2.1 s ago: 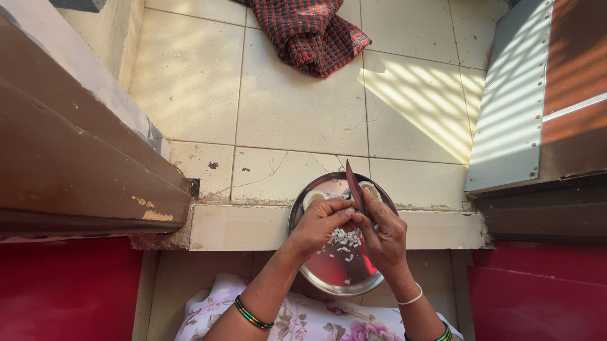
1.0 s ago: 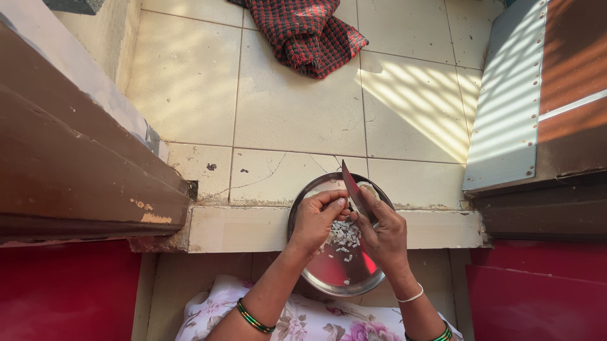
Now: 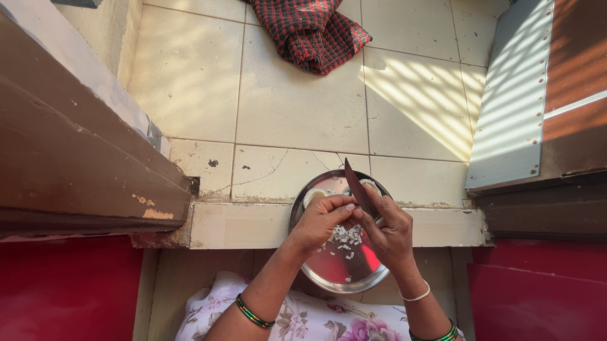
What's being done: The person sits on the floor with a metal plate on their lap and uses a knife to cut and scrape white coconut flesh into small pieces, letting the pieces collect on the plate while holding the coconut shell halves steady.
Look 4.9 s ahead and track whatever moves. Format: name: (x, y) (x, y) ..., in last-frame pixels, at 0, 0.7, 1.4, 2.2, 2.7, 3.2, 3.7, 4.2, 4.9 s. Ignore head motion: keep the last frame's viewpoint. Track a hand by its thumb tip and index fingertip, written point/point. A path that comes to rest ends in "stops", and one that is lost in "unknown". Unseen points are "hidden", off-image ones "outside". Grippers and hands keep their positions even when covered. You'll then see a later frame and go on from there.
left hand: (352, 206)/(363, 204) (352, 205)/(362, 199) (346, 199)/(355, 193) (352, 206)/(364, 203) (353, 207)/(365, 204) (352, 205)/(363, 201) (350, 199)/(358, 196) (352, 202)/(360, 200) (351, 201)/(361, 201)
right hand: (356, 212)/(366, 184) (356, 209)/(361, 188) (367, 203)/(369, 185) (354, 211)/(367, 182) (357, 211)/(369, 183) (354, 209)/(360, 188) (367, 204)/(370, 184) (356, 209)/(367, 184) (355, 207)/(362, 186)

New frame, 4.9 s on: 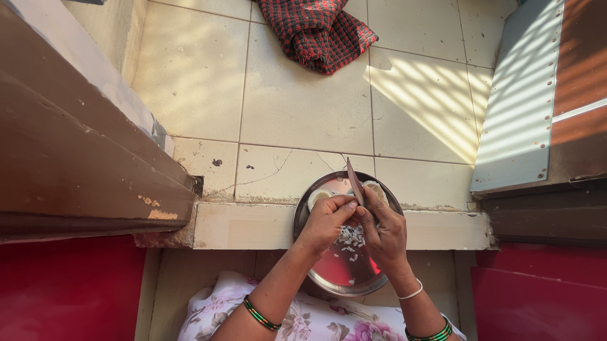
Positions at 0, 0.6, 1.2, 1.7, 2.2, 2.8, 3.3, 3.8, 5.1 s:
right hand: (358, 208)/(365, 186) (372, 204)/(372, 185) (358, 210)/(365, 186) (360, 209)/(372, 182) (357, 209)/(362, 186) (369, 208)/(376, 186) (361, 213)/(372, 186) stops

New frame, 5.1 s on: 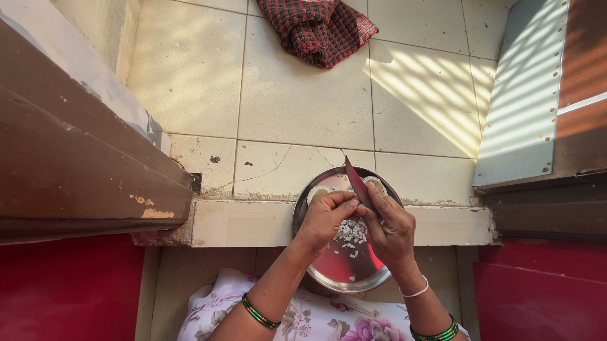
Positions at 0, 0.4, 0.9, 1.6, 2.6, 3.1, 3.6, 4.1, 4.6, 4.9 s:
right hand: (360, 208)/(369, 182) (357, 207)/(364, 185) (374, 200)/(376, 181) (361, 205)/(372, 180) (371, 207)/(377, 185) (372, 207)/(378, 184) (365, 213)/(374, 187) (363, 211)/(379, 181) (361, 210)/(367, 186) (358, 212)/(367, 188)

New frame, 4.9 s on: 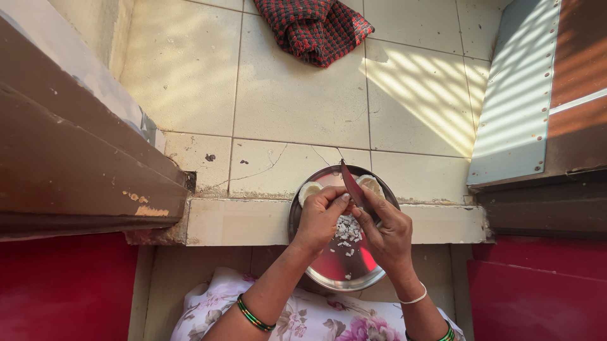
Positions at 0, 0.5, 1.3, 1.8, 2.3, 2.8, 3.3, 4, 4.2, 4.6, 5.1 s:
kitchen knife: (356, 191) (369, 186) (355, 190) (368, 186) (368, 184) (364, 185) (365, 191) (358, 208) (358, 213) (359, 219) (349, 222)
small piece of coconut flesh: (349, 196) (357, 200) (354, 203) (347, 194) (345, 191) (358, 203) (357, 207) (352, 225) (353, 226) (353, 231) (349, 239)
left hand: (347, 196)/(357, 193) (351, 200)/(362, 196) (355, 206)/(365, 202) (340, 194)/(349, 190) (345, 196)/(346, 184) (353, 203)/(360, 200) (351, 206)/(360, 203) (346, 226)/(353, 221) (346, 225)/(350, 224) (344, 231)/(351, 227) (344, 240)/(352, 236)
right hand: (354, 210)/(363, 186) (367, 206)/(376, 181) (358, 210)/(363, 187) (375, 201)/(375, 182) (369, 206)/(374, 182) (361, 211)/(369, 183) (358, 215)/(367, 189) (356, 233)/(364, 203) (356, 237)/(365, 207) (353, 246)/(368, 215) (351, 248)/(357, 220)

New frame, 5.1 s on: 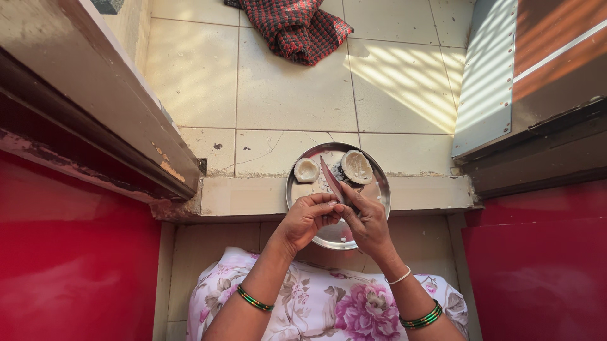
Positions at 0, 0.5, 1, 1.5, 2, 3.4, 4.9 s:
kitchen knife: (334, 184) (329, 188) (338, 178) (333, 178) (329, 178) (336, 178) (342, 171)
small piece of coconut flesh: (337, 202) (334, 203) (332, 194) (334, 195) (334, 197) (337, 193) (333, 186)
left hand: (332, 202)/(340, 199) (328, 202)/(333, 201) (327, 194)/(333, 192) (327, 196)/(334, 193) (329, 197)/(334, 197) (330, 194)/(335, 193) (326, 188)/(334, 185)
right hand: (336, 206)/(341, 182) (334, 204)/(336, 184) (348, 194)/(345, 178) (334, 200)/(341, 176) (334, 201)/(339, 179) (335, 198)/(343, 173) (351, 186)/(350, 169)

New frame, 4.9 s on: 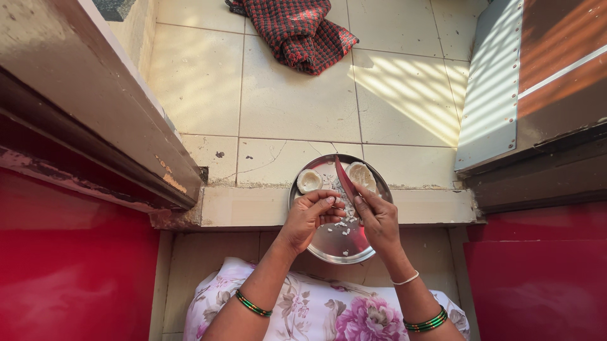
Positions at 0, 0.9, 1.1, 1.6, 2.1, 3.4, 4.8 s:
kitchen knife: (346, 183) (334, 187) (335, 187) (346, 182) (339, 186) (349, 178) (349, 177)
left hand: (330, 200)/(338, 197) (334, 204)/(341, 202) (335, 202)/(341, 201) (330, 200)/(339, 198) (334, 201)/(340, 200) (330, 194)/(338, 193) (330, 187)/(337, 185)
right hand: (356, 198)/(354, 181) (339, 208)/(342, 187) (340, 208)/(344, 189) (350, 201)/(354, 182) (338, 209)/(346, 183) (349, 196)/(354, 175) (348, 202)/(356, 173)

